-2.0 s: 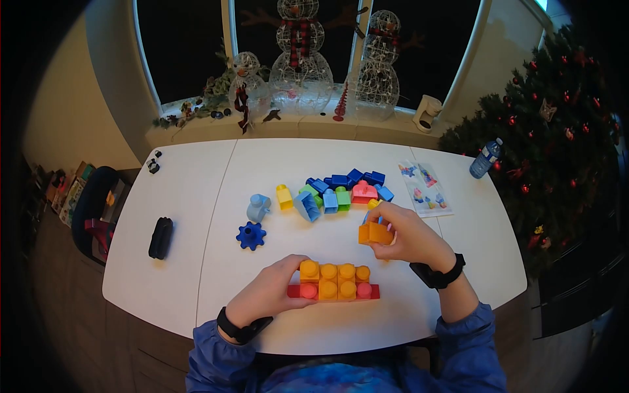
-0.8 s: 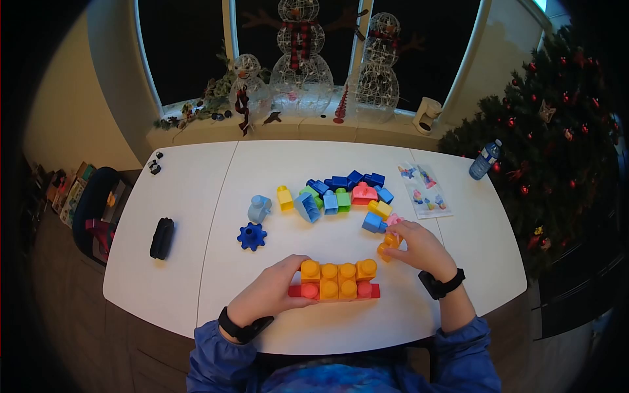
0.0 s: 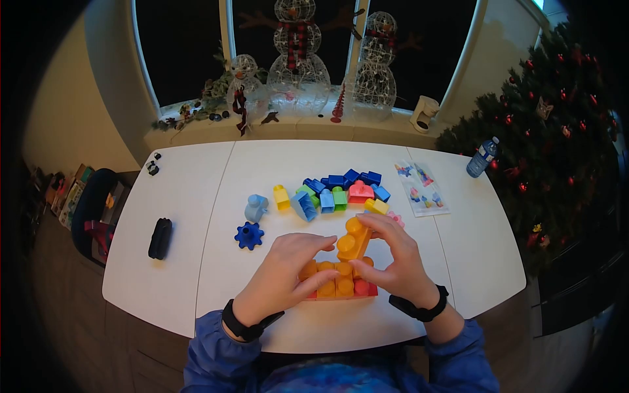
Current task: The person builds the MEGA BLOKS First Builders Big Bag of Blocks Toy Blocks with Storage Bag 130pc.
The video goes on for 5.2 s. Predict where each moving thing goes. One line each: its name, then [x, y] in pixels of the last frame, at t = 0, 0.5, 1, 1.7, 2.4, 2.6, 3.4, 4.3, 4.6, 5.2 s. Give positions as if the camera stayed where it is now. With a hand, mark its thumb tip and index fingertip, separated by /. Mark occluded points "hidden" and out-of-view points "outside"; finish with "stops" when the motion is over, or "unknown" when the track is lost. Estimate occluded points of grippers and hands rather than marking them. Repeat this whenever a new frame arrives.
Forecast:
orange two-stud block: [354, 241] [339, 258] [338, 269] [339, 257] stops
light blue block with axle peg: [257, 207] [257, 207] [257, 207] [257, 207] [257, 207] [258, 208] [303, 261] [321, 275] stops
left hand: [332, 276]/[330, 240] [323, 268]/[333, 246] [324, 277]/[332, 261] [307, 300]/[305, 254] [307, 287]/[304, 242] [270, 221]/[257, 197] [286, 276]/[293, 252] [301, 289]/[318, 271] [309, 290]/[310, 265] [306, 292]/[308, 271]
right hand: [355, 261]/[360, 218] [353, 261]/[352, 239] [351, 276]/[350, 263] [370, 277]/[368, 256] [370, 267]/[370, 246] [369, 267]/[368, 246] [369, 267]/[368, 247] [375, 231]/[373, 212] [365, 191]/[366, 174] [358, 203]/[361, 183]

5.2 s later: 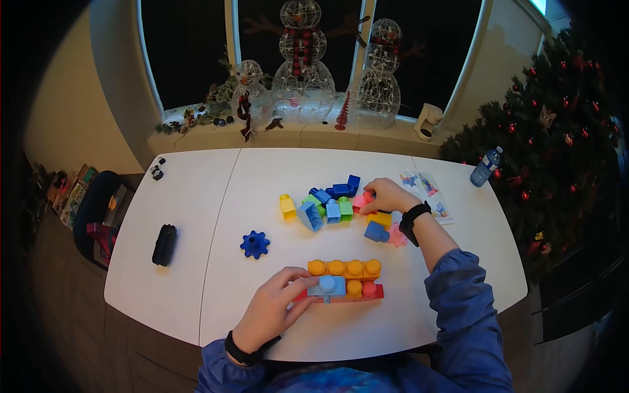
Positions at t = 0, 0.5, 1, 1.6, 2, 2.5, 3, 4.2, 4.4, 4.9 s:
pink block with axle peg: [363, 202] [379, 223] [365, 287] stops
yellow single-stud block: [287, 206] [287, 206] [287, 206] [287, 206] [287, 204] [286, 211] [309, 248] [317, 264] stops
left hand: [313, 302]/[315, 282] [311, 302]/[315, 282] [312, 302]/[315, 283] [296, 261]/[295, 244] [292, 214]/[291, 185] [285, 225]/[284, 201] [303, 265]/[313, 228] [314, 295]/[315, 262] [325, 306]/[316, 253] [327, 307]/[316, 251]
right hand: [363, 213]/[366, 193] [376, 244]/[382, 199] [363, 304]/[366, 276] [370, 291]/[368, 282] [370, 290]/[368, 282] [368, 291]/[367, 281] [369, 290]/[368, 282] [368, 291]/[367, 281] [371, 290]/[369, 281] [381, 188]/[380, 180]

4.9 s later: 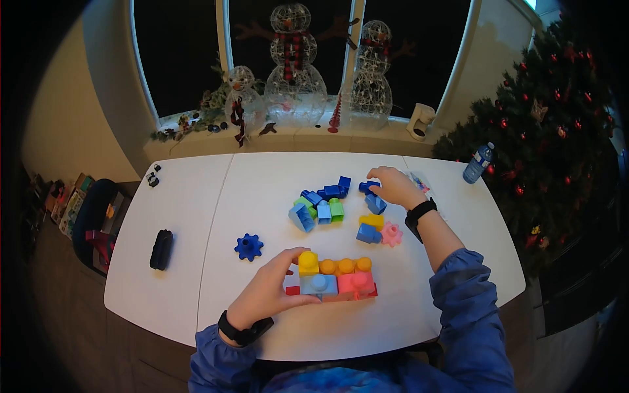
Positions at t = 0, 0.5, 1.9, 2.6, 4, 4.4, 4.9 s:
yellow single-stud block: [372, 222] [372, 222] [372, 222] hidden [374, 222] [367, 260] [367, 259]
dark blue single-stud block: [369, 188] [367, 181] [328, 262] stops
dark blue single-stud block: [344, 184] [344, 184] [342, 188] [353, 226] [348, 261] stops
right hand: [372, 187]/[370, 180] [370, 187]/[364, 167] [353, 185]/[340, 182] [361, 238]/[352, 206] [381, 233]/[375, 204] [374, 274]/[372, 255] [374, 269]/[372, 256]

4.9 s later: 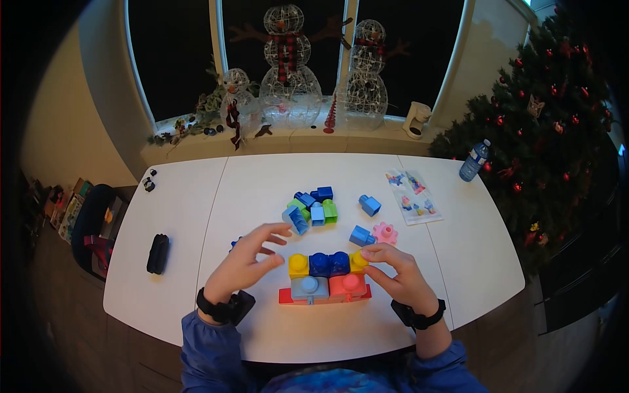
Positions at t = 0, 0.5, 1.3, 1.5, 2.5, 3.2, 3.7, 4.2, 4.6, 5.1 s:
dark blue single-stud block: [322, 194] [322, 194] [322, 194] [322, 194] [322, 194] [322, 181] [316, 259] stops
dark blue single-stud block: [306, 198] [306, 198] [306, 198] [306, 198] [306, 198] [306, 198] [306, 198] [306, 198] [302, 200] [313, 187]
green single-stud block: [298, 205] [295, 208] [280, 199] [280, 235] [292, 257] stops
left hand: [288, 264]/[287, 227] [286, 210]/[301, 205] [280, 212]/[279, 191] [281, 251]/[279, 222] [312, 304]/[294, 243] [311, 299]/[299, 252] stops
right hand: [366, 271]/[364, 257] [366, 272]/[365, 258] [366, 271]/[365, 259] [366, 271]/[366, 259] [343, 199]/[339, 184] [327, 190]/[321, 166] [333, 270]/[314, 243] [327, 237]/[314, 218] [301, 204]/[301, 192] [318, 194]/[311, 174]

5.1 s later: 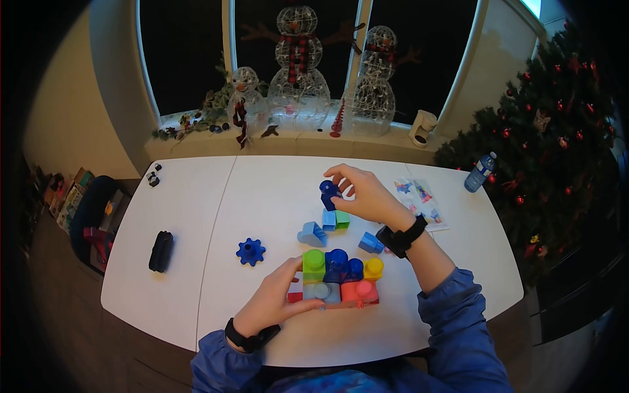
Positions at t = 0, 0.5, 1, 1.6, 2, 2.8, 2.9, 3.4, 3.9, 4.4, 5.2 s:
dark blue single-stud block: [330, 194] [362, 262] [365, 267] stops
green single-stud block: [342, 219] [342, 219] [342, 219] [341, 215] [350, 209] [374, 260] stops
medium blue single-stud block: [371, 243] [371, 243] [371, 243] [371, 243] [371, 243] [371, 243] [371, 243] [372, 240] [375, 208] [332, 250] [333, 248]
right hand: [334, 200]/[328, 180] [368, 276]/[366, 249] [368, 277]/[359, 254] [341, 221]/[336, 204] [349, 215]/[343, 202] [373, 274]/[373, 248] [373, 275]/[373, 247] [378, 251]/[370, 233] [382, 223]/[376, 189] [338, 265]/[315, 232] [324, 223]/[328, 206]

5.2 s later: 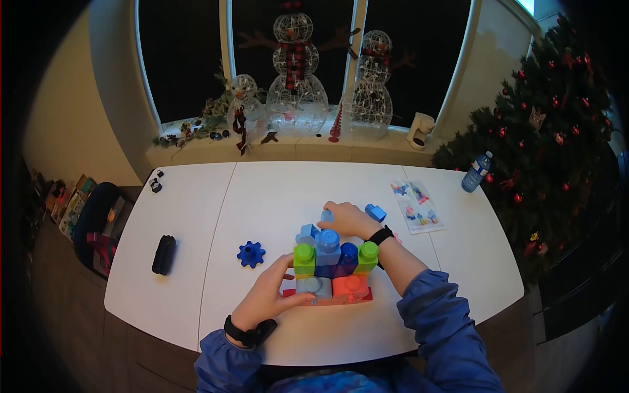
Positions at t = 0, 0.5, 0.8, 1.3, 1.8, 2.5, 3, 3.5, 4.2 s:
medium blue single-stud block: [375, 212] [375, 212] [375, 212] [375, 212] [373, 202] [351, 247] [350, 254] stops
light blue single-stud block: [327, 216] [351, 205] [356, 224] [348, 232] [349, 234] hidden hidden hidden hidden
light blue wide rounded block: [308, 235] [308, 235] [308, 235] [308, 235] [308, 235] [308, 235] [307, 233] [342, 203] [342, 233]
right hand: [321, 225]/[325, 209] [354, 216]/[350, 186] [361, 239]/[358, 200] [345, 241]/[346, 226] [371, 209]/[373, 189] [359, 255]/[356, 227] [318, 255]/[298, 232] [343, 217]/[335, 188] [352, 248]/[352, 219]

